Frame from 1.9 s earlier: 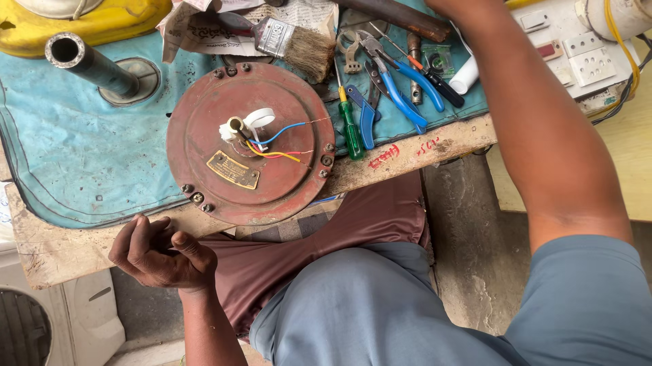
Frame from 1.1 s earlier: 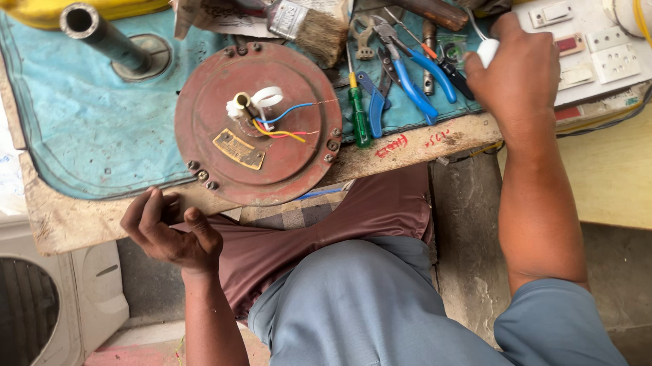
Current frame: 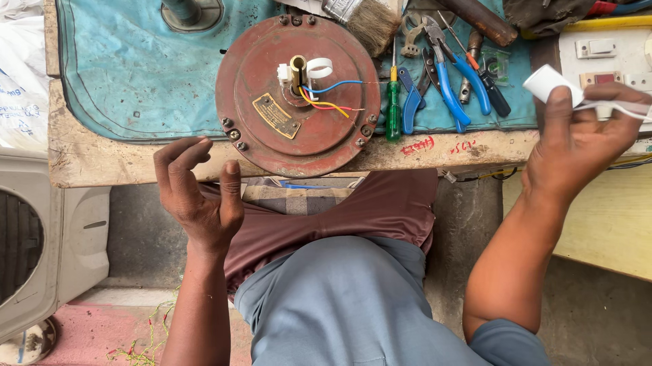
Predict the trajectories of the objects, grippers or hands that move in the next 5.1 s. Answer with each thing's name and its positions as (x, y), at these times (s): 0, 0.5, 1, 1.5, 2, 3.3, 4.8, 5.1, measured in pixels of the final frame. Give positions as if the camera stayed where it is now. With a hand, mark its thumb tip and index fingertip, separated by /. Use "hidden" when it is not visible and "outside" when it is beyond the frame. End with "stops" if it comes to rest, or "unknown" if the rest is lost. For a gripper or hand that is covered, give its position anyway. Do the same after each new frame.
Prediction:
white cylindrical capacitor with leads: (552, 87) (485, 130) (473, 137) (459, 135) (443, 134) (320, 63) (304, 55) (304, 55)
blue, red and yellow motor wires: (329, 99) (329, 99) (307, 122) (303, 123) (308, 124) (327, 97) (332, 87) (331, 82)
left hand: (231, 159)/(207, 144) (332, 136)/(334, 78) (303, 133)/(315, 116) (306, 127)/(310, 114) (317, 131)/(313, 119) (311, 83)/(306, 61) (345, 146)/(344, 118) (350, 146)/(342, 114)
right hand: (555, 98)/(591, 95) (492, 146)/(518, 143) (476, 157)/(498, 155) (448, 154)/(484, 159) (429, 152)/(465, 154) (318, 100)/(336, 78) (402, 126)/(392, 115) (385, 127)/(387, 111)

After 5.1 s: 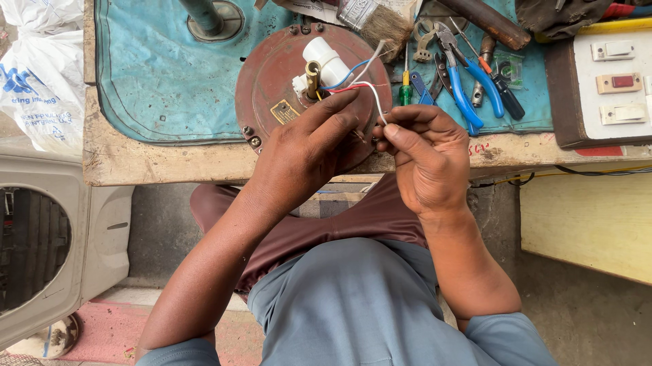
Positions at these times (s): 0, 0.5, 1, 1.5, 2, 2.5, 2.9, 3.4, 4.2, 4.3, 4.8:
blue, red and yellow motor wires: (344, 85) (348, 79) (346, 78) (350, 73) (352, 69) stops
left hand: (362, 146)/(354, 116) (355, 130)/(357, 102) (353, 133)/(358, 108) (367, 141)/(369, 109) (367, 126)/(363, 110) (362, 129)/(355, 112) (358, 120)/(357, 108) (355, 121)/(355, 110) (359, 118)/(356, 106) (360, 116)/(356, 107) (351, 119)/(355, 106)
right hand: (397, 128)/(399, 113) (371, 121)/(398, 106) (371, 124)/(413, 110) (376, 122)/(415, 99) (380, 120)/(395, 110) (374, 114)/(377, 106) (384, 118)/(390, 101) (374, 116)/(380, 101) (383, 115)/(390, 98) (381, 116)/(384, 101) (386, 110)/(383, 111)

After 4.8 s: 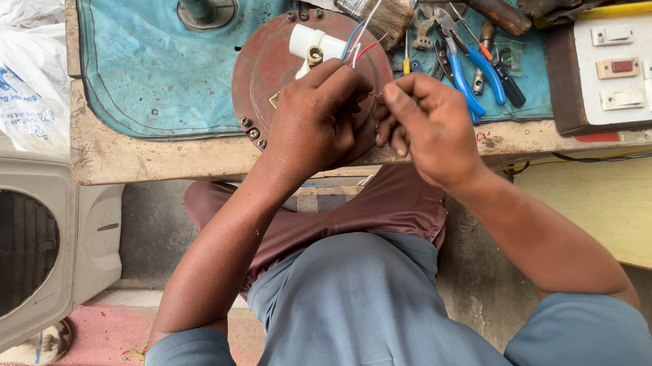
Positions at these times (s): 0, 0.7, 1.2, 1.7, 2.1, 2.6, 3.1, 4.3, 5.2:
large blue-handled cutting pliers: (461, 53) (461, 53) (461, 53) (461, 53) (461, 53) (461, 53) (459, 54) (416, 149) (402, 141)
left hand: (355, 108)/(359, 94) (365, 109)/(359, 97) (364, 105)/(362, 95) (365, 107)/(360, 96) (364, 108)/(361, 96) (362, 106)/(360, 97) (371, 105)/(374, 88) (377, 88)/(368, 90) (377, 94)/(371, 93)
right hand: (390, 98)/(387, 99) (376, 103)/(379, 95) (375, 103)/(381, 87) (384, 100)/(388, 87) (379, 104)/(384, 93) (377, 101)/(384, 91) (457, 85)/(479, 69) (426, 185)/(408, 155) (403, 181)/(401, 164)

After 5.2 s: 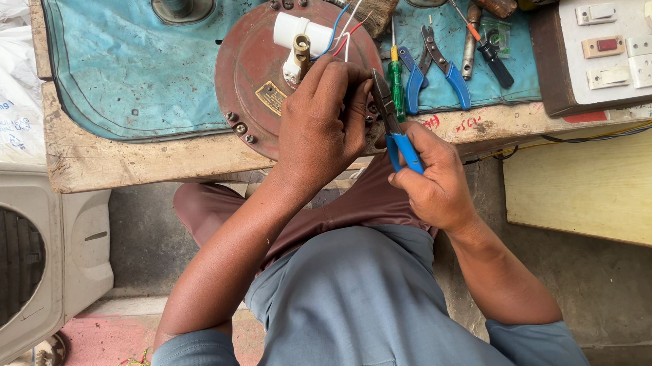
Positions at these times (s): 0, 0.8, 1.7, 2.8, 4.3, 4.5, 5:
large blue-handled cutting pliers: (394, 130) (387, 126) (392, 125) (404, 121) (448, 44) stops
blue, red and yellow motor wires: (337, 43) (340, 42) (340, 41) (341, 43) hidden (335, 66) (331, 68)
left hand: (367, 82)/(361, 81) (362, 82)/(359, 76) (367, 83)/(367, 74) (358, 90)/(362, 78) (356, 27)/(345, 14) (310, 37)/(310, 32) (333, 127)/(340, 104)
right hand: (397, 171)/(394, 154) (367, 149)/(367, 135) (382, 142)/(387, 124) (384, 152)/(390, 141) (423, 19)/(428, 13) (418, 25)/(422, 20) (383, 79)/(381, 76)

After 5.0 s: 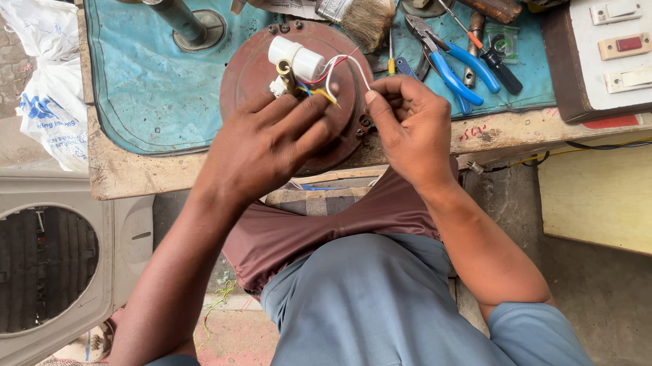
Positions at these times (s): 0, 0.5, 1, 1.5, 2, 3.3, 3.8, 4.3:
blue, red and yellow motor wires: (316, 86) (322, 80) stops
left hand: (321, 141)/(324, 120) (344, 122)/(344, 98) (348, 123)/(344, 102) (347, 118)/(348, 102) (347, 109)/(347, 100) (343, 108)/(344, 99) stops
right hand: (370, 93)/(369, 91) (357, 110)/(351, 107) (356, 112)/(355, 106) (359, 109)/(361, 109) (374, 110)/(364, 95) (363, 107)/(362, 93) (365, 106)/(363, 88) (360, 111)/(362, 103)

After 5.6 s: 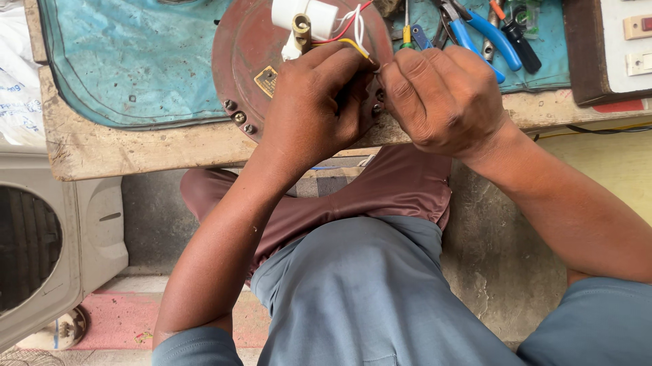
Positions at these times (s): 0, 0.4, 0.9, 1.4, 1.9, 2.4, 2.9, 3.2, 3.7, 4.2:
large blue-handled cutting pliers: (468, 23) (468, 23) (468, 23) (468, 23) (468, 23) (462, 22) (503, 22) (445, 114) (407, 127) (404, 122)
left hand: (365, 79)/(368, 68) (365, 77)/(367, 68) (368, 84)/(365, 68) (364, 91)/(362, 69) (366, 78)/(367, 68) (368, 83)/(373, 67) (379, 78)/(377, 72) (382, 68)/(376, 69) stops
right hand: (390, 83)/(393, 63) (389, 73)/(392, 67) (386, 83)/(390, 63) (382, 73)/(386, 53) (404, 55)/(399, 71) (464, 60)/(487, 38) (511, 65)/(526, 53) (450, 161)/(452, 148) (413, 169)/(417, 159) (407, 168)/(413, 155)

